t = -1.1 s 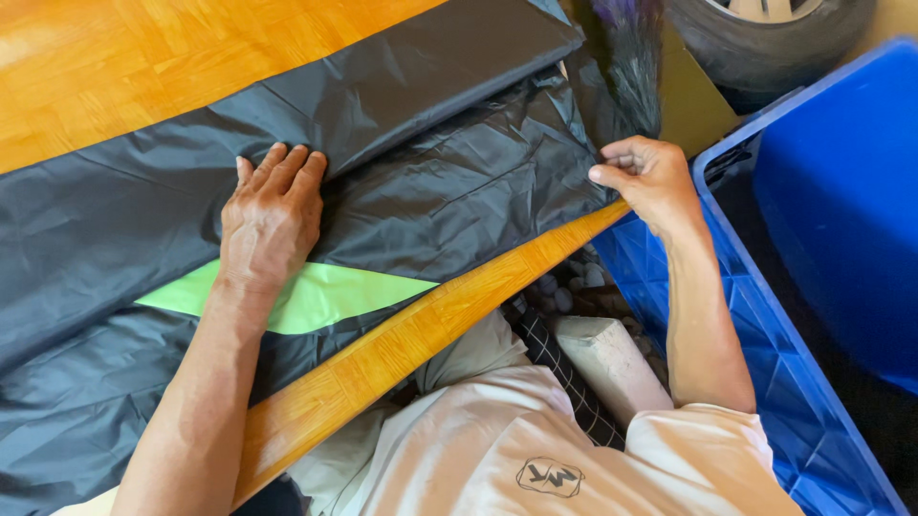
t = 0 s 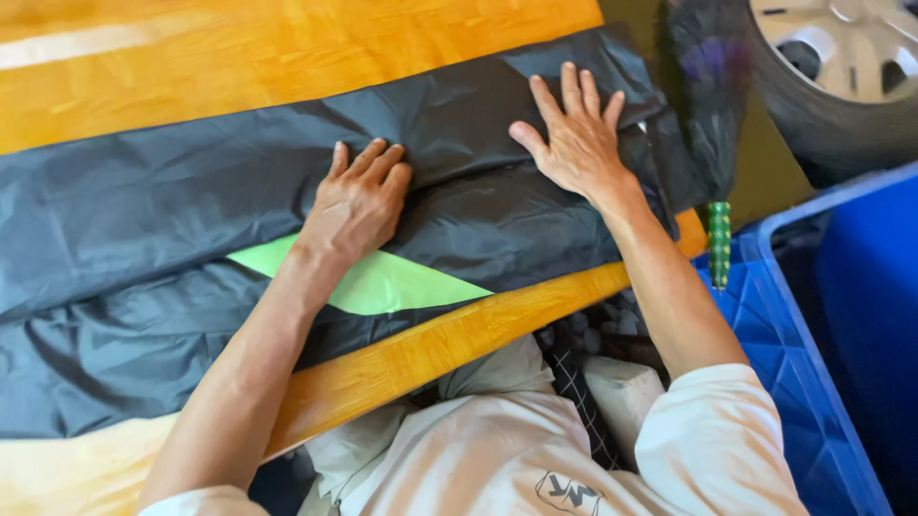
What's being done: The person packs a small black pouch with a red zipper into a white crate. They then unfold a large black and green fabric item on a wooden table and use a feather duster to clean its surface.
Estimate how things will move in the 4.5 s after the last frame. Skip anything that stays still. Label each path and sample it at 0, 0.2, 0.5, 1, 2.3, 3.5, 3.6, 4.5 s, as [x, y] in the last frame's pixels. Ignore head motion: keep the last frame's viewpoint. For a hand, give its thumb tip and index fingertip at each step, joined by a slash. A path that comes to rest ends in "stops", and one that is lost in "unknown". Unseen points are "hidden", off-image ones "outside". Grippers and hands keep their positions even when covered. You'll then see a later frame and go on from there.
large black and green fabric: [380, 222] [352, 225] [336, 224] [333, 227] [368, 227] [329, 224] [308, 225] [322, 199]
dark feather duster with green handle: [710, 103] [710, 103] [710, 103] [710, 103] [467, 214] [560, 108] [370, 154] [371, 262]
left hand: [402, 187]/[402, 173] [418, 186]/[383, 167] [317, 162]/[260, 122] [326, 233]/[303, 174] [326, 227]/[328, 184] [329, 229]/[289, 162] [328, 243]/[202, 144] [226, 132]/[260, 130]
right hand: [517, 123]/[536, 76] [517, 133]/[539, 84] [515, 135]/[538, 87] [517, 135]/[540, 86] [576, 347]/[544, 287] [589, 250]/[581, 192] [483, 281]/[444, 229] [536, 357]/[508, 317]

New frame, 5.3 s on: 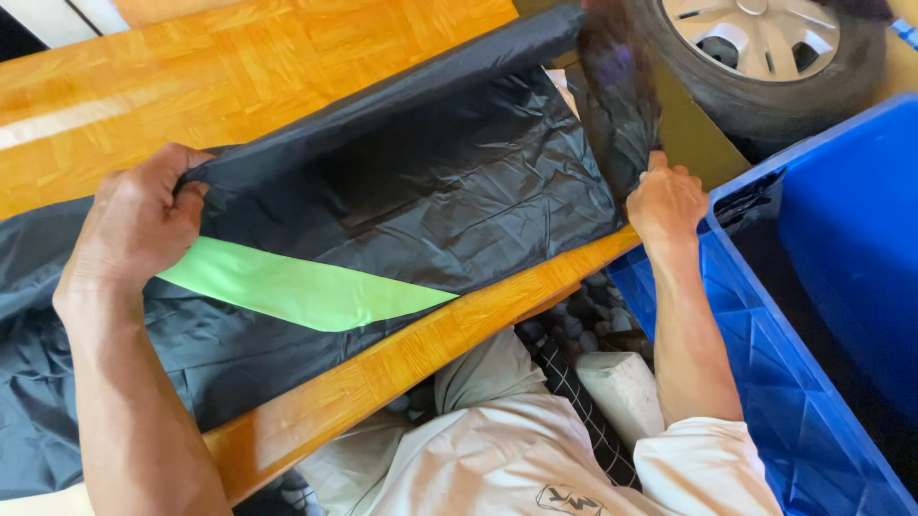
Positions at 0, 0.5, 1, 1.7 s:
left hand: [192, 190]/[207, 165] [214, 215]/[226, 194] [225, 229]/[232, 208] [235, 250]/[243, 220]
right hand: [645, 180]/[655, 162] [535, 57]/[520, 49] [519, 68]/[519, 66] [521, 56]/[525, 47]

